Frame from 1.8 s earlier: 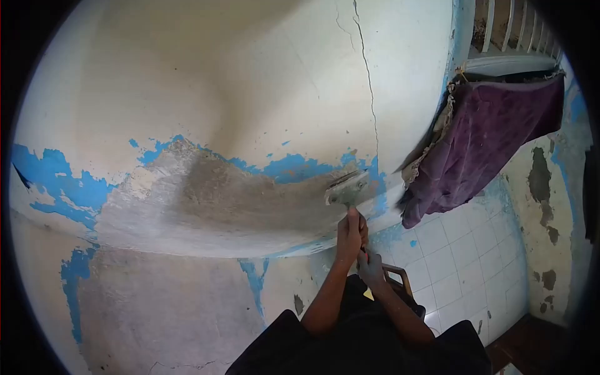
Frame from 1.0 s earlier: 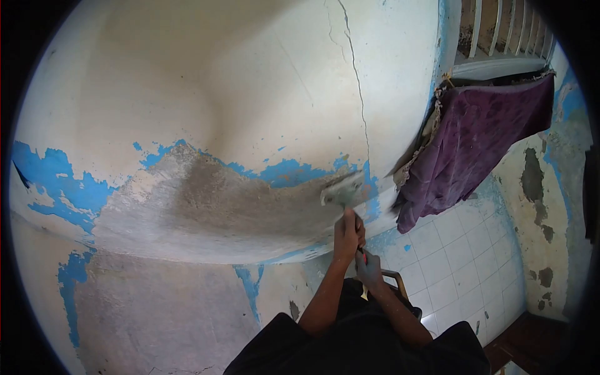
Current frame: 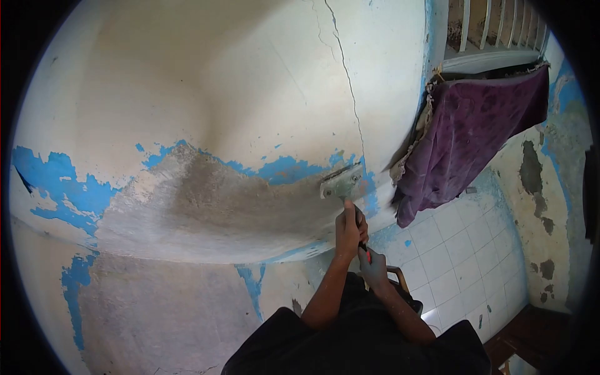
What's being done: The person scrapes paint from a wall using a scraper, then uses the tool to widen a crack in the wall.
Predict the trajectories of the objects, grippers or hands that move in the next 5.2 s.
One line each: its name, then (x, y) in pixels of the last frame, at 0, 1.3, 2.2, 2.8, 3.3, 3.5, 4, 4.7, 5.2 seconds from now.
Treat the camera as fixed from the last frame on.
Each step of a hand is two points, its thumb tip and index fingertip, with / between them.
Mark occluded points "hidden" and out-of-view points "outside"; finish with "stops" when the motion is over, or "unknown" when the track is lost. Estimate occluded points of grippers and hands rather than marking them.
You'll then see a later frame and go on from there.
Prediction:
metal scraper with black and orange handle: (347, 198) (342, 199) (340, 199) (347, 190) (346, 201) (346, 188) (348, 197) (354, 200) (356, 189)
left hand: (345, 202)/(357, 223) (339, 204)/(351, 227) (338, 205)/(352, 226) (344, 195)/(360, 215) (344, 204)/(360, 222) (344, 193)/(361, 213) (346, 201)/(360, 222) (354, 205)/(364, 224) (357, 192)/(366, 212)
right hand: (360, 254)/(361, 257) (356, 251)/(360, 259) (359, 249)/(362, 258) (364, 242)/(367, 249) (370, 260)/(370, 269) (369, 250)/(368, 260) (368, 256)/(369, 267) (370, 254)/(370, 268) (371, 236)/(369, 253)

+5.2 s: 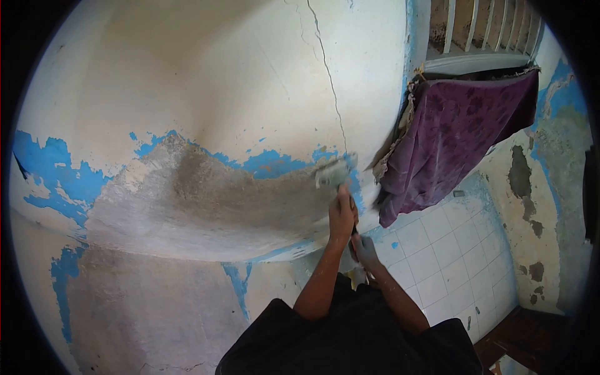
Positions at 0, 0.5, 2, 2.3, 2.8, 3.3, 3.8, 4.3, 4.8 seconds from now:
metal scraper with black and orange handle: (339, 187) (339, 174) (334, 179) (338, 186) (338, 182) (333, 188) (332, 170) (326, 160) (303, 154)
left hand: (340, 188)/(349, 209) (338, 178)/(350, 199) (336, 183)/(348, 199) (340, 188)/(351, 204) (339, 190)/(350, 205) (333, 193)/(345, 210) (334, 175)/(346, 191) (323, 166)/(342, 183) (297, 169)/(322, 182)
right hand: (354, 233)/(353, 250) (355, 230)/(356, 243) (354, 233)/(356, 248) (355, 240)/(358, 256) (355, 238)/(356, 254) (350, 244)/(353, 259) (350, 228)/(354, 244) (347, 223)/(352, 239) (335, 219)/(341, 235)

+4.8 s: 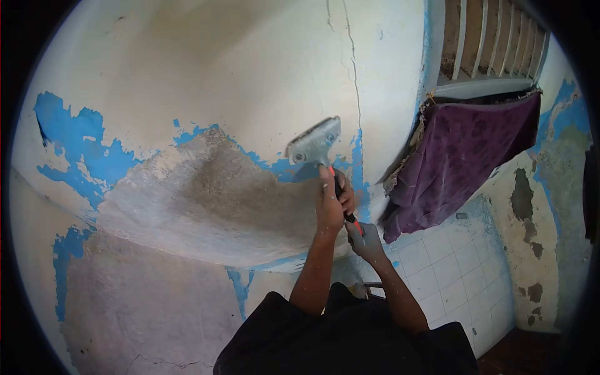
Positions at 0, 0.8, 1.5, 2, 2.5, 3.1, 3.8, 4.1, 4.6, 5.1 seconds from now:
metal scraper with black and orange handle: (324, 163) (310, 210) (304, 214) (299, 214) (295, 207) (302, 184) (311, 211) (312, 178) (310, 174) (328, 183)
left hand: (321, 174)/(341, 189) (305, 214)/(318, 230) (300, 220)/(308, 238) (295, 217)/(302, 236) (290, 213)/(294, 233) (298, 193)/(301, 216) (309, 216)/(314, 237) (307, 188)/(319, 208) (304, 185)/(318, 208) (324, 190)/(336, 210)
right hand: (348, 225)/(352, 241) (321, 258)/(324, 274) (308, 263)/(307, 282) (302, 264)/(300, 283) (294, 259)/(290, 279) (288, 244)/(277, 265) (312, 265)/(311, 283) (319, 242)/(319, 259) (319, 241)/(320, 259) (335, 246)/(337, 264)

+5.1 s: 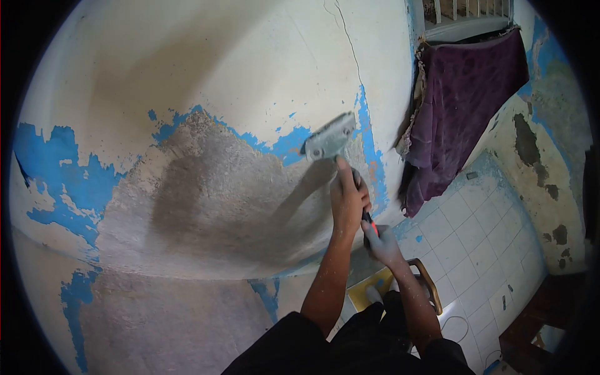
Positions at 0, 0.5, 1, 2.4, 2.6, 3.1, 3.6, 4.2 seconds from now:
metal scraper with black and orange handle: (338, 157) (344, 176) (333, 154) (247, 199) (196, 173) (188, 171) (207, 198) (204, 204)
left hand: (338, 161)/(355, 183) (343, 182)/(359, 201) (331, 162)/(351, 183) (240, 226)/(275, 233) (186, 203)/(229, 213) (179, 199)/(225, 219) (203, 223)/(242, 240) (202, 225)/(236, 248)
right hand: (363, 226)/(369, 247) (370, 237)/(376, 257) (363, 221)/(369, 241) (302, 262)/(308, 280) (265, 252)/(277, 276) (263, 260)/(279, 289) (269, 287)/(281, 314) (262, 287)/(278, 316)

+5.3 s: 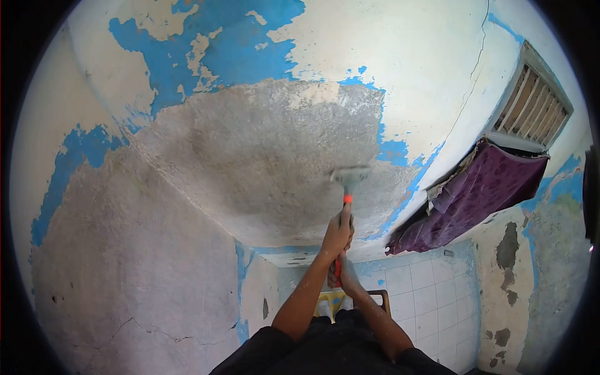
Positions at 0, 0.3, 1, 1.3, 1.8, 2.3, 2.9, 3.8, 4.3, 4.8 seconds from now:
metal scraper with black and orange handle: (348, 198) (352, 201) (378, 190) (369, 202) (378, 181) (385, 172) (401, 164) (382, 202) (375, 209) (378, 203)
left hand: (347, 206)/(348, 226) (353, 207)/(355, 224) (379, 197)/(379, 211) (371, 205)/(372, 221) (378, 189)/(378, 208) (388, 177)/(386, 196) (403, 170)/(402, 192) (384, 207)/(384, 226) (380, 210)/(378, 230) (382, 206)/(381, 226)
right hand: (344, 250)/(334, 270) (349, 247)/(343, 262) (363, 236)/(356, 251) (360, 244)/(355, 259) (362, 234)/(357, 250) (367, 226)/(360, 240) (386, 216)/(378, 233) (373, 246)/(369, 262) (369, 248)/(364, 266) (367, 247)/(363, 262)

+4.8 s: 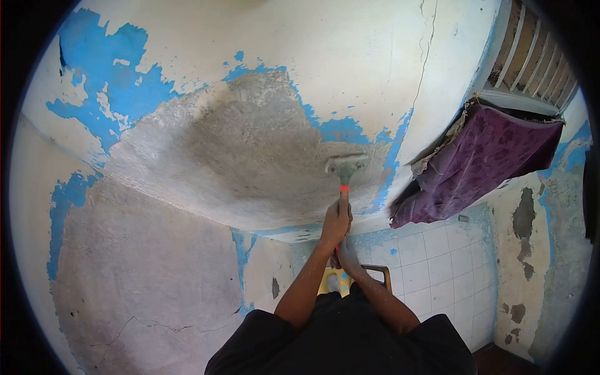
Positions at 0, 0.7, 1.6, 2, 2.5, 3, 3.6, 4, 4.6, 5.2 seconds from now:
metal scraper with black and orange handle: (345, 187) (359, 185) (363, 177) (359, 189) (368, 169) (374, 167) (370, 184) stops
left hand: (344, 194)/(347, 216) (362, 188)/(364, 212) (367, 178)/(366, 204) (362, 191)/(366, 215) (370, 174)/(371, 200) (378, 172)/(377, 198) (375, 185)/(378, 209) stops
right hand: (339, 235)/(336, 252) (353, 229)/(352, 247) (354, 226)/(354, 246) (357, 238)/(356, 253) (358, 220)/(358, 237) (365, 215)/(364, 236) (367, 226)/(367, 245) (368, 228)/(369, 246) stops

